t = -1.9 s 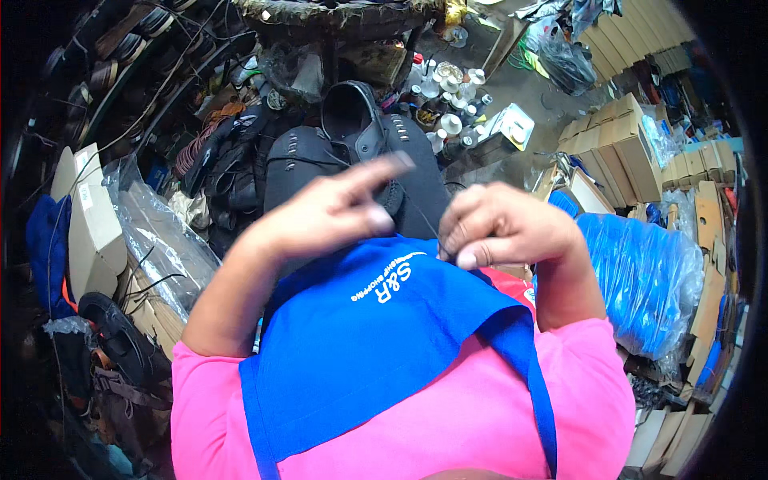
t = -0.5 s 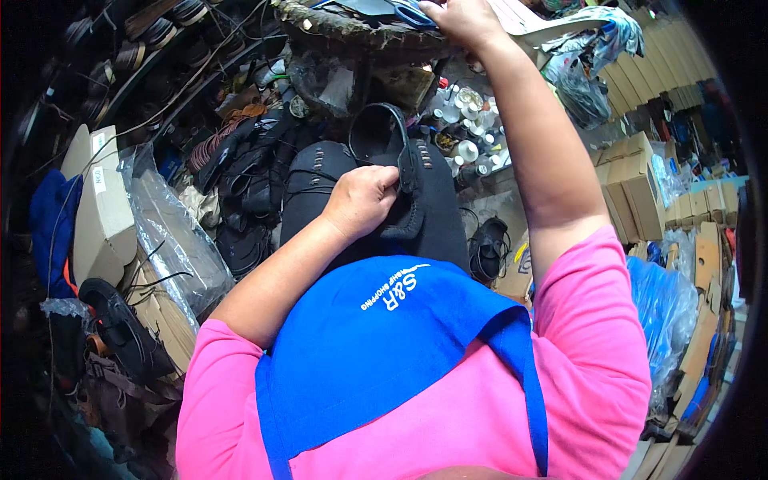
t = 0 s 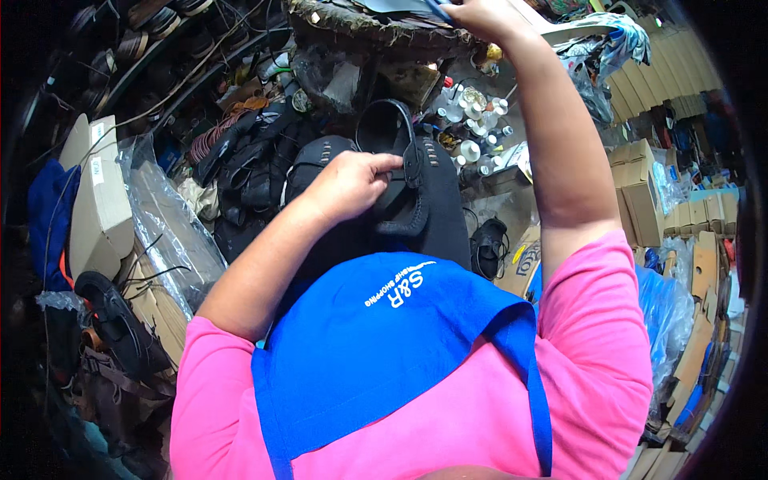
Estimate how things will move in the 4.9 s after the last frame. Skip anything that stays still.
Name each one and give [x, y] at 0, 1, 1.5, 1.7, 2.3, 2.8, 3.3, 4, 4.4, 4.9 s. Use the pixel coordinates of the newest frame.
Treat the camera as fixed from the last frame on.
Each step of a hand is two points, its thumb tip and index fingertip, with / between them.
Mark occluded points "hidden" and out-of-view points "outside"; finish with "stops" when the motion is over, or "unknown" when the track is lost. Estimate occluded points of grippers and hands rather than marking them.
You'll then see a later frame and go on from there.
black leather shoe: [396, 170] [400, 154] [401, 153] [392, 170] stops
blue-handled scissors: [437, 8] [444, 224] [444, 226] [466, 241] [420, 6] [436, 14] stops
needle with black thread: [300, 170] hidden hidden hidden [351, 171] [354, 176] [375, 169] [364, 164] [368, 179] [376, 164]
left hand: [382, 181]/[395, 161] [382, 190]/[422, 168] [374, 192]/[416, 170] [361, 181]/[391, 146] [351, 179]/[353, 131] [344, 165]/[312, 112] [368, 178]/[341, 125] [338, 156]/[328, 154] [359, 180]/[351, 185] [367, 173]/[370, 155]
right hand: [444, 13]/[455, 19] [450, 240]/[443, 243] [440, 243]/[445, 242] [484, 257]/[472, 251] [436, 14]/[448, 13] [409, 89]/[408, 78] [385, 174]/[370, 174] [406, 183]/[395, 189] [375, 192]/[366, 176] [389, 170]/[375, 167]

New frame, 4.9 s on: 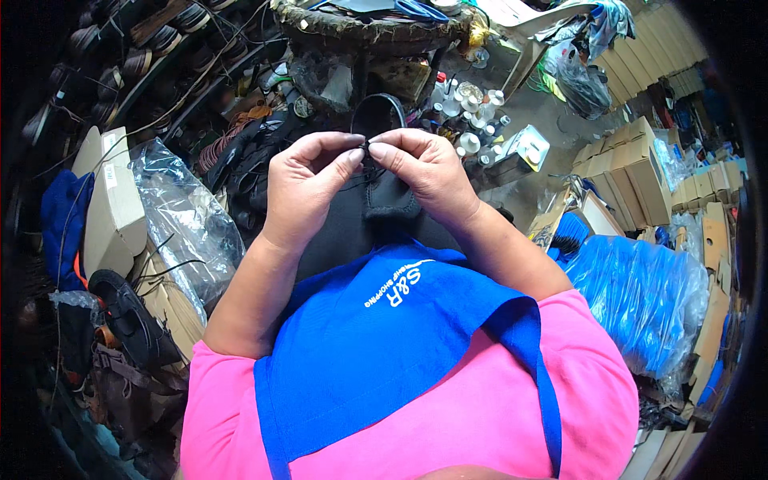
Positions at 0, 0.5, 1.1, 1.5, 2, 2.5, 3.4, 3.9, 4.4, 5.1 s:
black leather shoe: [384, 178] [384, 178] [384, 178] [384, 178] [384, 178] [384, 178] [395, 159] [400, 85] [200, 53] [323, 156]
needle with black thread: [366, 146] [368, 164] [372, 160] [354, 180] [324, 140] [361, 126] [686, 200] [704, 217] [540, 136] [438, 119]
left hand: [357, 154]/[360, 139] [350, 169]/[359, 158] [358, 168]/[360, 156] [343, 152]/[343, 148] [141, 139]/[152, 135] [172, 155]/[183, 156] [359, 95]/[374, 113] [361, 42]/[394, 38] [84, 120]/[97, 78] [343, 184]/[340, 157]
right hand: [377, 150]/[366, 150] [376, 170]/[373, 170] [381, 166]/[372, 165] [362, 206]/[363, 204] [462, 161]/[460, 165] [513, 125]/[505, 124] [738, 209]/[733, 199] [741, 224]/[739, 224] [684, 183]/[681, 178] [480, 140]/[472, 124]

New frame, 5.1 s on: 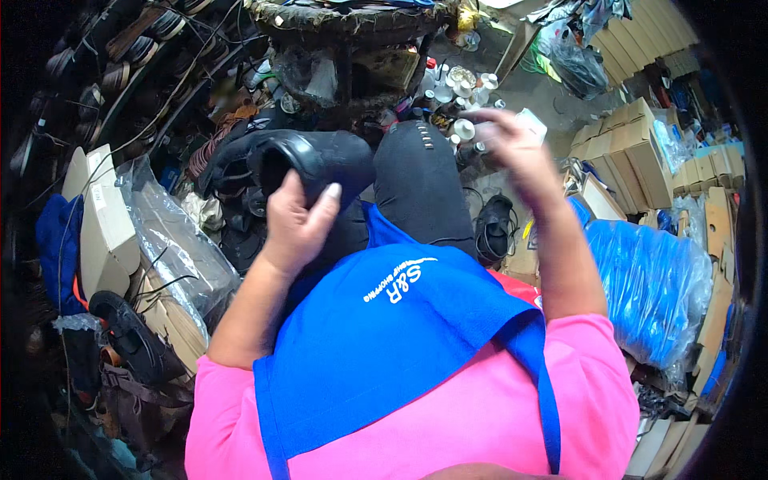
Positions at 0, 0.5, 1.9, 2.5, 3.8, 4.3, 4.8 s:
black leather shoe: [306, 166] [302, 164] [306, 216] [328, 183] [409, 156] [373, 159] [368, 171]
needle with black thread: [432, 110] hidden hidden hidden [244, 248] stops
left hand: [333, 188]/[328, 159] [280, 159]/[308, 146] [338, 236]/[337, 205] [365, 264]/[377, 207] [346, 89]/[410, 118] [336, 111]/[378, 124] [333, 127]/[369, 135]
right hand: [478, 133]/[468, 115] [344, 176]/[368, 164] [382, 216]/[412, 200] [389, 189]/[393, 190] [466, 146]/[434, 165] [385, 150]/[377, 161] [384, 157]/[381, 169]

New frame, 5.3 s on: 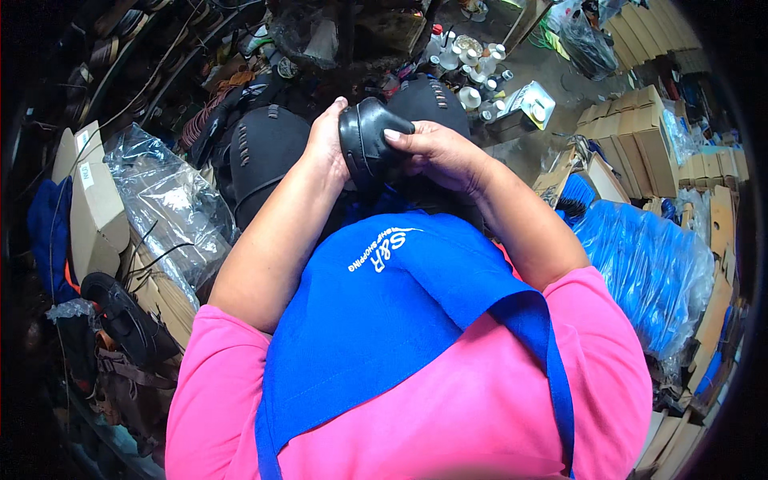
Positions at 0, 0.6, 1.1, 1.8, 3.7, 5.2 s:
black leather shoe: [372, 144] [357, 148] [352, 155] [353, 155] [374, 140] [371, 144]
needle with black thread: [258, 192] [411, 208] [388, 135] hidden hidden [381, 150]
left hand: [337, 98]/[372, 110] [333, 111]/[362, 113] [329, 114]/[359, 116] [331, 114]/[361, 117] [385, 139]/[390, 117] [358, 149]/[365, 137]
right hand: [388, 130]/[380, 142] [406, 124]/[393, 122] [389, 142]/[381, 135] [378, 146]/[357, 136] unknown

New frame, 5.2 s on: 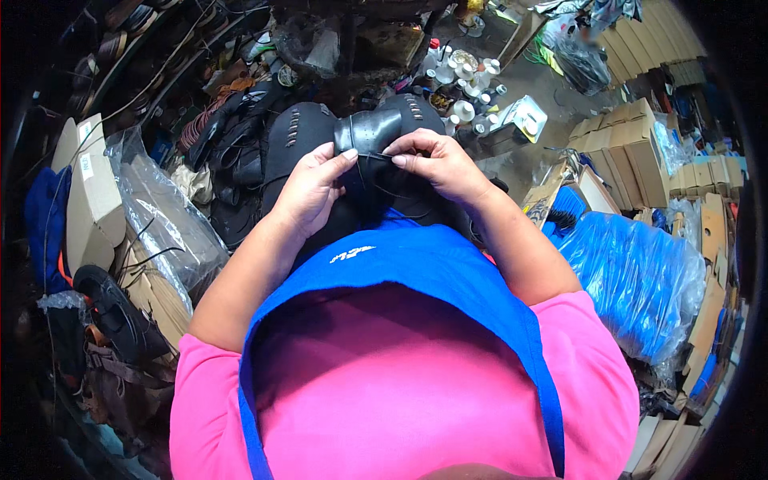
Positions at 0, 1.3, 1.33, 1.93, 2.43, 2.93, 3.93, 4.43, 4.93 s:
needle with black thread: [377, 157] [369, 159] [370, 159] [207, 130] [184, 156] [426, 131] [410, 131] [375, 155] [373, 155]
left hand: [355, 155]/[361, 145] [336, 157]/[338, 147] [343, 158]/[344, 151] [172, 141]/[174, 138] [48, 204]/[55, 194] [316, 133]/[295, 73] [351, 116]/[375, 123] [343, 115]/[374, 124] [343, 115]/[374, 124]
right hand: [395, 165]/[386, 156] [385, 136]/[388, 131] [374, 139]/[376, 135] [364, 110]/[365, 111] [362, 122]/[374, 124] [479, 134]/[488, 131] [427, 134]/[417, 126] [395, 151]/[382, 142] [393, 151]/[377, 141]

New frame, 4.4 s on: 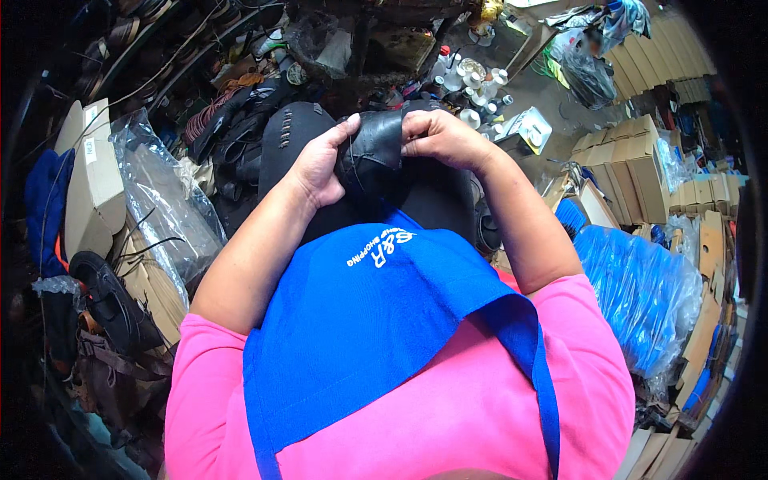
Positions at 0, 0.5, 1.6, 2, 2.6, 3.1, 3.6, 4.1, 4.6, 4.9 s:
black leather shoe: [372, 156] [371, 156] [364, 125] [384, 152] stops
needle with black thread: [382, 157] [380, 158] [455, 140] [504, 132] [398, 159] [281, 168] [331, 161] [338, 169] [291, 147] [291, 155]
left hand: [353, 116]/[382, 127] [353, 115]/[383, 126] [367, 143]/[370, 131] [339, 206]/[333, 189] [303, 190]/[304, 193] [75, 240]/[77, 241] [77, 186]/[89, 167] [290, 200]/[293, 188] unknown
right hand: [402, 155]/[390, 144] [400, 154]/[385, 143] [362, 171]/[350, 158] [718, 148]/[703, 96] [514, 171]/[526, 175] [501, 164]/[514, 170] [497, 169]/[514, 175] [497, 166]/[508, 169] [489, 169]/[503, 173] [488, 171]/[508, 179]

